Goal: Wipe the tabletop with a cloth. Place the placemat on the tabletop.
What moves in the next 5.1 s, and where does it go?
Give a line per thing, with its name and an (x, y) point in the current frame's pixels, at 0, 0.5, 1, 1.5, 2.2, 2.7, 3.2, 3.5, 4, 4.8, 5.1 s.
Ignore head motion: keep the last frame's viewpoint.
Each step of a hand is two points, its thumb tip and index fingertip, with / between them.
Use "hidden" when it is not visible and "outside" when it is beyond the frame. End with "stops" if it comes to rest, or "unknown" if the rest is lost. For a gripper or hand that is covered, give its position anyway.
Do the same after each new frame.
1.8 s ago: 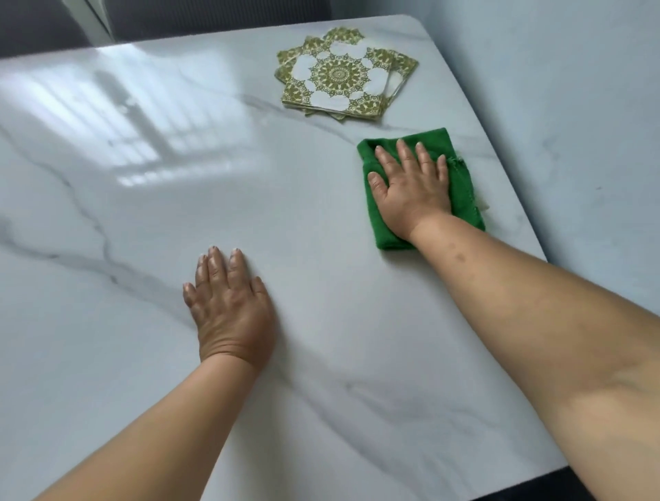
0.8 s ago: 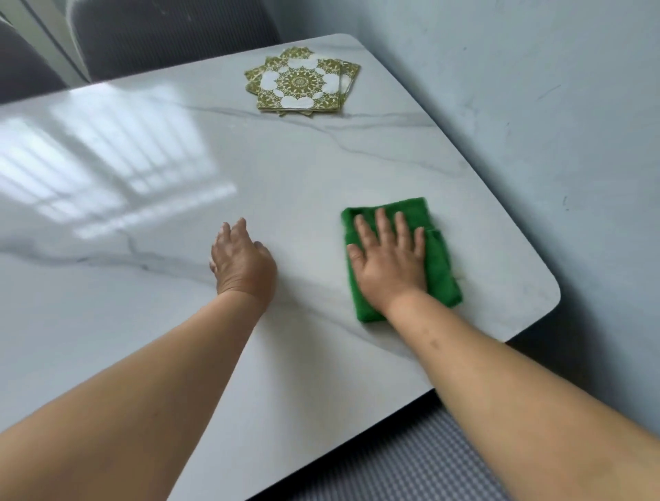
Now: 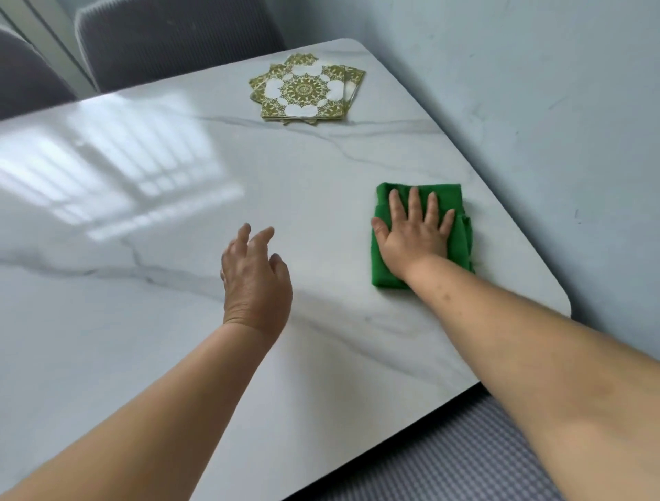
green folded cloth: (422, 234) (403, 181) (233, 243) outside outside outside hidden hidden hidden hidden hidden
green and white patterned placemat: (303, 90) (303, 90) (303, 90) (303, 90) (303, 90) (303, 90) (303, 90) (303, 90) (299, 87) (289, 84) (284, 70)
left hand: (268, 256)/(267, 227) (245, 246)/(225, 221) (139, 285)/(101, 264) outside outside outside (112, 282)/(88, 248) (215, 227)/(204, 203) (220, 201)/(211, 177) (212, 198)/(206, 176) (211, 192)/(199, 177)
right hand: (375, 217)/(395, 191) (363, 168)/(382, 145) (176, 246)/(185, 210) outside outside outside (213, 203)/(215, 198) (320, 125)/(332, 132) (314, 81)/(319, 87) (294, 77)/(294, 80) (292, 67)/(293, 53)

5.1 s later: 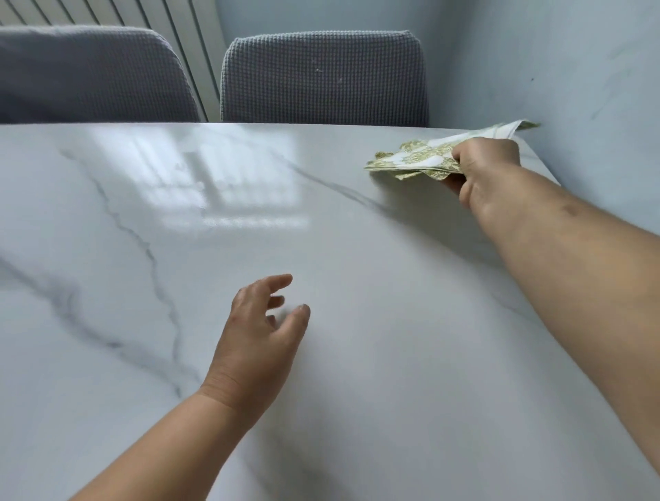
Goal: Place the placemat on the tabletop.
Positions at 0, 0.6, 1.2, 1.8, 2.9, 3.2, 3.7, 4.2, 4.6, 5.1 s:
green and white patterned placemat: (433, 154) (285, 300) (265, 341) (276, 266) (342, 171) stops
green and white patterned placemat: hidden hidden (277, 316) (277, 316) (277, 316) (277, 316) (277, 319) (269, 329) (348, 394) outside
left hand: (304, 301)/(295, 272) (223, 296)/(240, 289) (205, 343)/(186, 306) (185, 225)/(176, 217) (225, 233)/(222, 207) (207, 258)/(183, 235) (188, 315)/(179, 289) (207, 333)/(181, 292) (268, 397)/(306, 385) outside
right hand: (454, 159)/(458, 142) (339, 305)/(344, 278) (297, 299)/(308, 291) (317, 278)/(317, 279) (374, 167)/(383, 177) (358, 187)/(370, 178) (309, 262)/(309, 262) (320, 277)/(315, 268) (494, 414)/(497, 403) outside

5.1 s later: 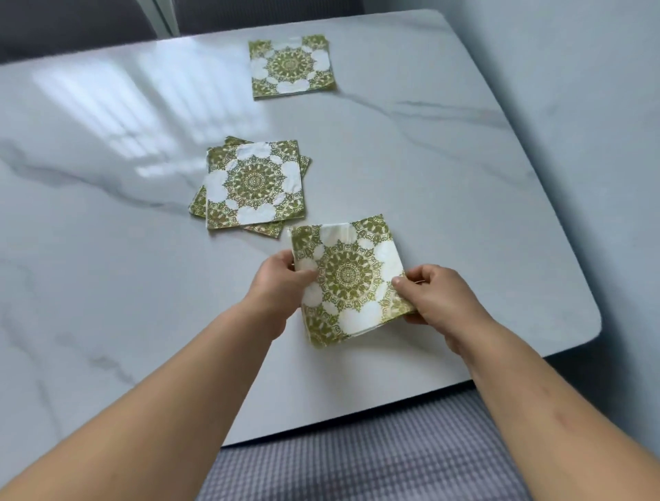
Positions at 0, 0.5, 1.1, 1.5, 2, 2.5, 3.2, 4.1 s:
green and white patterned placemat: (346, 276) (341, 290) (337, 296) (338, 298) (327, 296) stops
green and white patterned placemat: (254, 183) (254, 183) (254, 183) (254, 183) (246, 181) (170, 163) outside outside
left hand: (314, 271)/(315, 264) (297, 287)/(291, 270) (280, 296)/(276, 277) (273, 288)/(269, 273) (212, 281)/(220, 262) (137, 270)/(143, 263) outside outside
right hand: (392, 280)/(395, 284) (392, 312)/(394, 301) (386, 316)/(393, 307) (384, 286)/(391, 283) (284, 198)/(293, 203) (194, 151)/(200, 153) outside outside

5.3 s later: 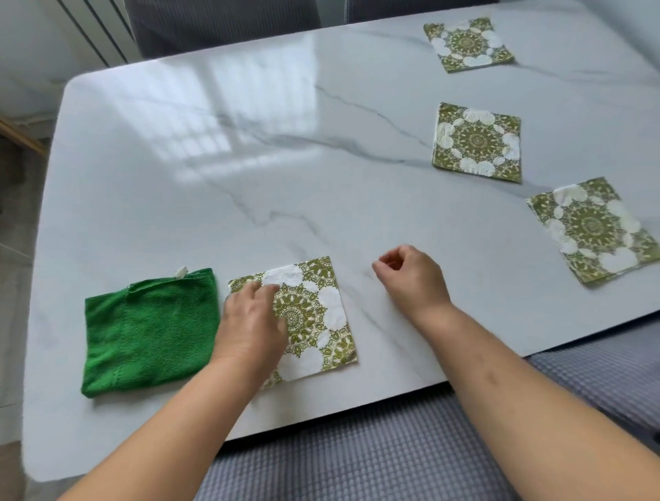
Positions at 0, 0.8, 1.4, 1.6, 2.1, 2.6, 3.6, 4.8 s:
green and white patterned placemat: (477, 142) (455, 130) (95, 301) (51, 305) outside (33, 213) (197, 71) (219, 83)
left hand: (286, 310)/(274, 275) (298, 244)/(288, 216) (112, 286)/(131, 266) (64, 283)/(85, 261) outside/(16, 212) (38, 199)/(47, 201) (189, 48)/(194, 51) (209, 62)/(221, 54)
right hand: (377, 261)/(382, 261) (401, 154)/(427, 138) (170, 290)/(188, 294) (160, 305)/(187, 327) (86, 276)/(97, 275) (92, 231)/(92, 232) (221, 100)/(223, 100) (231, 101)/(250, 112)

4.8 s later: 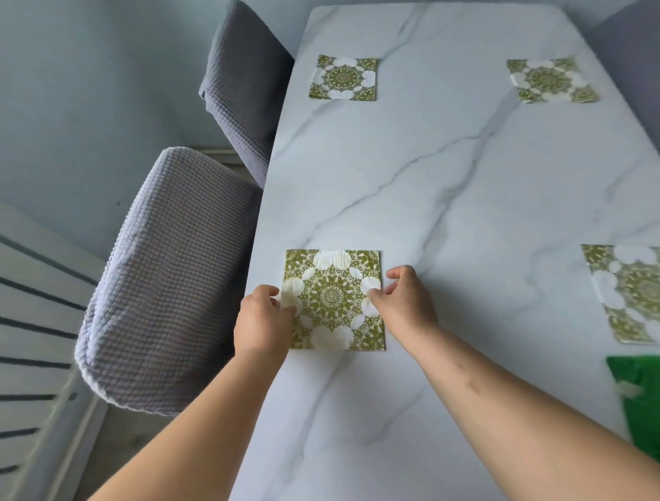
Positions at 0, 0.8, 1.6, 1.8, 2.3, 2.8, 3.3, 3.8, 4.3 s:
green folded cloth: (639, 401) (639, 401) (602, 416) (460, 423) (300, 465) (286, 435) stops
green and white patterned placemat: (634, 290) (634, 290) (634, 290) (634, 290) (634, 290) (634, 290) (638, 292) (646, 293) (656, 305)
left hand: (291, 302)/(275, 286) (458, 342)/(453, 319) (593, 413)/(522, 392) (468, 415)/(472, 419) (256, 477)/(231, 454) (409, 393)/(396, 360) (628, 351)/(620, 352) (640, 337)/(631, 347) (632, 355)/(647, 364)
right hand: (373, 288)/(387, 273) (633, 376)/(637, 365) outside (530, 445)/(516, 415) (318, 468)/(325, 454) (569, 379)/(571, 348) outside outside outside

